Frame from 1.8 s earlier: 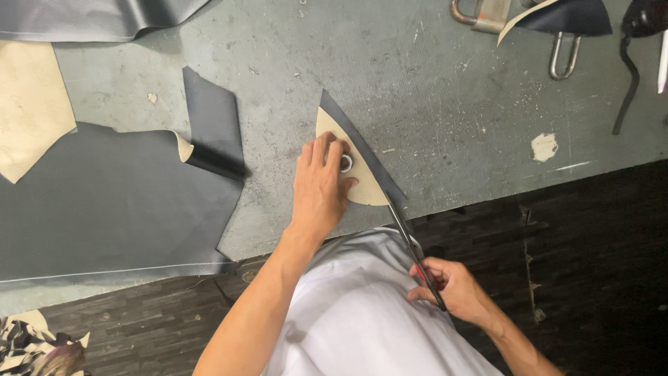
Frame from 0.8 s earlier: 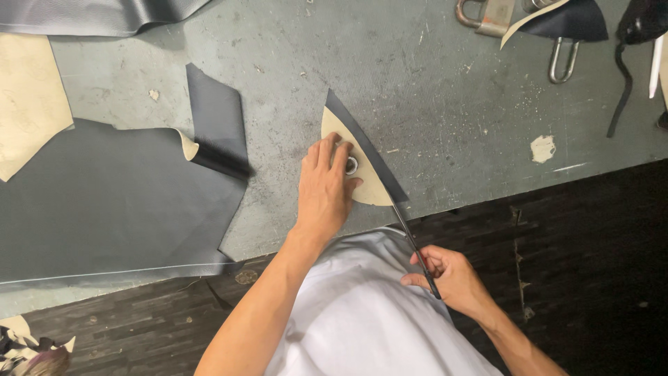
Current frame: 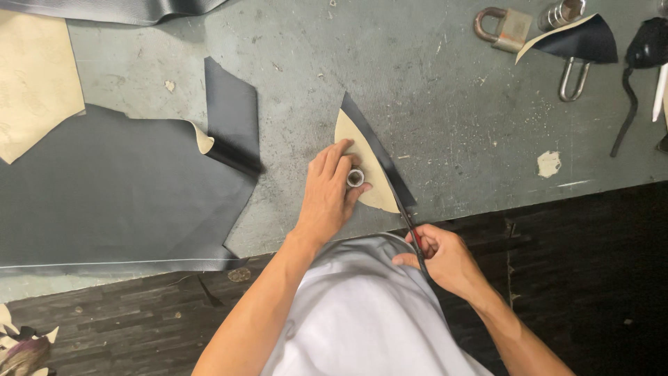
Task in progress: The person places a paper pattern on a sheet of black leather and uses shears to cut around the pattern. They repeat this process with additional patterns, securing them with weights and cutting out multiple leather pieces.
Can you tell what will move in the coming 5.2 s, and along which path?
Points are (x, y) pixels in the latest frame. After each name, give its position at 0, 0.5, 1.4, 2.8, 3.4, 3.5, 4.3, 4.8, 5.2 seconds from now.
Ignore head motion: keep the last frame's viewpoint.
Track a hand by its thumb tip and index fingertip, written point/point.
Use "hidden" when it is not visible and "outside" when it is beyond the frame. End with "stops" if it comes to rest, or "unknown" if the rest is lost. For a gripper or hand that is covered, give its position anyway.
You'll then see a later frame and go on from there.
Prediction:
red and black shears: (407, 221) (403, 208) (400, 188) (394, 170) (500, 276) (496, 248) (570, 140) stops
metal socket weight: (355, 178) (355, 178) (355, 178) (355, 178) (355, 178) (355, 178) (355, 178) (399, 160) (476, 153)
beige leaf-shaped paper pattern: (367, 169) (367, 169) (367, 169) (367, 169) (367, 169) (367, 169) (367, 169) (360, 167) (430, 131)
large black leather sheet: (115, 193) (115, 193) (115, 193) (115, 193) (115, 193) (115, 193) (99, 186) (78, 190) (78, 190)
left hand: (369, 189)/(358, 163) (369, 190)/(356, 163) (369, 190)/(355, 162) (369, 190)/(354, 164) (371, 196)/(354, 150) (358, 190)/(339, 137) (327, 107)/(321, 81) (350, 172)/(331, 150) (410, 149)/(416, 117)
right hand: (395, 262)/(412, 250) (391, 249)/(408, 238) (392, 231)/(409, 218) (385, 208)/(401, 195) (475, 266)/(470, 273) (464, 254)/(471, 252) (426, 185)/(441, 135) (397, 175)/(395, 150) (472, 155)/(481, 130)

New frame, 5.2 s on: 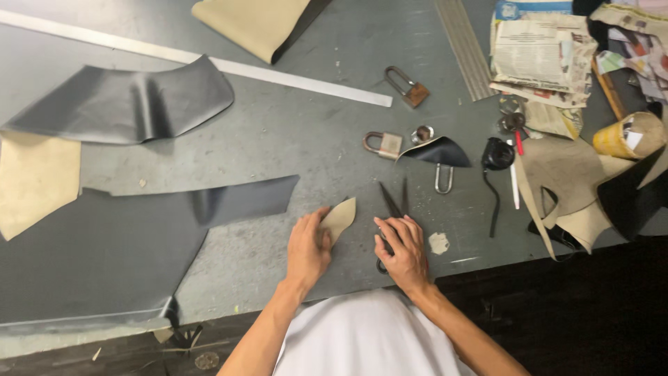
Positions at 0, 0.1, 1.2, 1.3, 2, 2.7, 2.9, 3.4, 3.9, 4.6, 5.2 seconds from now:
metal socket weight: (382, 236) (404, 233) (444, 229) (444, 229) (444, 229) (444, 229) (444, 229) (444, 229) (444, 229) (328, 208) (272, 210)
beige leaf-shaped paper pattern: (338, 219) (362, 209) (338, 219) stops
leaf-shaped leather piece with beige backing: (436, 153) (436, 153) (181, 198) (184, 198) (226, 203) (256, 212) (258, 213) (263, 211) stops
left hand: (327, 233)/(327, 209) (352, 212)/(350, 189) (195, 210)/(187, 203) (218, 203)/(210, 195) (205, 219)/(191, 205) (232, 227)/(220, 214) (233, 226)/(222, 213) (238, 222)/(226, 210) (239, 223)/(227, 209) (280, 245)/(271, 224) (281, 253)/(276, 236)
right hand: (379, 237)/(379, 219) (398, 237)/(402, 218) (393, 219)/(387, 205) (387, 222)/(380, 207) (269, 222)/(266, 191) (296, 213)/(301, 202) (298, 214)/(301, 201) (311, 212)/(311, 196) (442, 222)/(449, 214) (335, 215)/(337, 197) (359, 226)/(362, 204)

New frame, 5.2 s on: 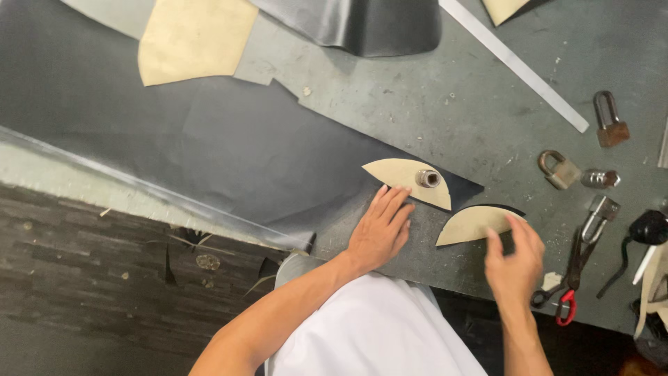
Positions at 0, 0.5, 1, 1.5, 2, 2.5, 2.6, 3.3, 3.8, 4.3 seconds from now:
red and black shears: (572, 276) (567, 282) (557, 297) (501, 283) (458, 267) (452, 264) (451, 262) (452, 259) (463, 253) (480, 241)
beige leaf-shaped paper pattern: (473, 223) (501, 221) (506, 205) (477, 126) stops
small black leather piece: (501, 207) (508, 210) (504, 179) (500, 147) stops
left hand: (407, 227)/(413, 208) (479, 233)/(482, 201) (500, 209)/(501, 190) (436, 186)/(419, 154) (430, 197)/(422, 171) (434, 202)/(423, 172) stops
right hand: (489, 235)/(505, 216) (534, 303)/(558, 299) (530, 324)/(561, 303) (491, 326)/(484, 292) (450, 303)/(447, 290) (433, 298)/(438, 289) (431, 298)/(437, 288) (433, 293)/(439, 287) (454, 289)/(454, 280) (482, 279)/(483, 267)

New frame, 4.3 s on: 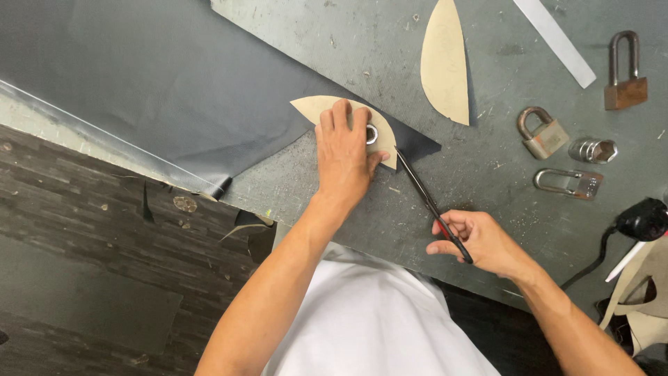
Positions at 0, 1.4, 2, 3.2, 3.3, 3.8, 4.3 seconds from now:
red and black shears: (433, 209) (417, 210) (427, 187) (441, 149) (443, 147) (439, 132) (438, 118)
left hand: (384, 157)/(368, 114) (386, 155)/(366, 122) (387, 157)/(360, 117) (387, 157)/(349, 115) (387, 156)/(349, 115) (389, 156)/(348, 114) (388, 158)/(348, 121)
right hand: (428, 251)/(435, 239) (401, 246)/(412, 239) (422, 234)/(433, 224) (453, 194)/(463, 178) (453, 190)/(465, 175) (451, 172)/(465, 156) (451, 157)/(466, 137)

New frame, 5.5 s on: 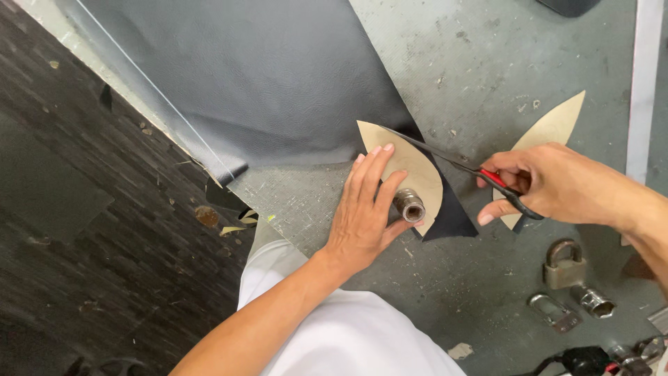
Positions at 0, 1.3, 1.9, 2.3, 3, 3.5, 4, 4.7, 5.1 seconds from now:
red and black shears: (464, 167) (492, 200) (465, 277) (448, 268) (447, 264) (449, 266) (442, 261) (435, 253) (429, 243)
left hand: (415, 221)/(403, 171) (409, 217)/(405, 175) (423, 193)/(428, 163) (410, 202)/(405, 172) (414, 211)/(403, 175) (414, 211)/(404, 175) (405, 200)/(403, 174) (398, 191)/(403, 176) (388, 185)/(401, 175)
right hand: (482, 221)/(498, 194) (488, 257)/(505, 233) (450, 327)/(458, 307) (447, 326)/(449, 299) (446, 319)/(451, 293) (445, 320)/(455, 299) (438, 316)/(449, 297) (432, 308)/(443, 291) (425, 299)/(437, 281)

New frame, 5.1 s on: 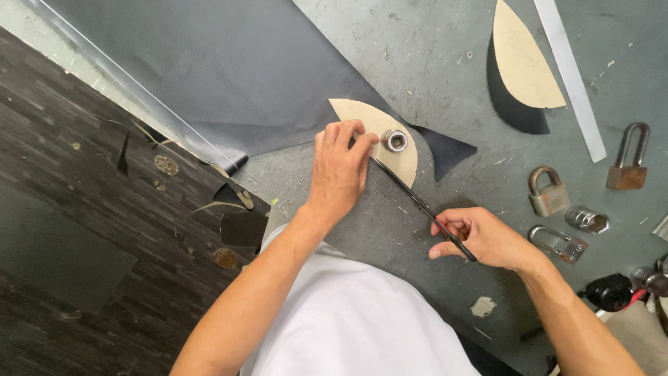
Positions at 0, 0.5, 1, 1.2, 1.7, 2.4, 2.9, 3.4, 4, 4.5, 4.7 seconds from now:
red and black shears: (422, 206) (422, 204) (417, 201) (414, 199) (401, 188) (396, 186) (387, 179) (380, 172) (369, 164) (366, 177) (380, 206)
left hand: (368, 153)/(375, 139) (368, 151)/(374, 139) (357, 156)/(375, 138) (351, 154)/(375, 139) (336, 144)/(366, 125) (316, 121)/(348, 108) (313, 108)/(349, 106) (312, 107)/(350, 106) (315, 103)/(350, 105) (310, 102)/(347, 102) (319, 100)/(345, 95)
right hand: (430, 257)/(438, 241) (431, 256)/(438, 238) (426, 253)/(434, 236) (422, 249)/(429, 234) (410, 242)/(420, 227) (399, 236)/(409, 225) (385, 226)/(395, 216) (374, 218)/(385, 208) (360, 208)/(372, 199) (358, 223)/(371, 215) (376, 262)/(389, 248)

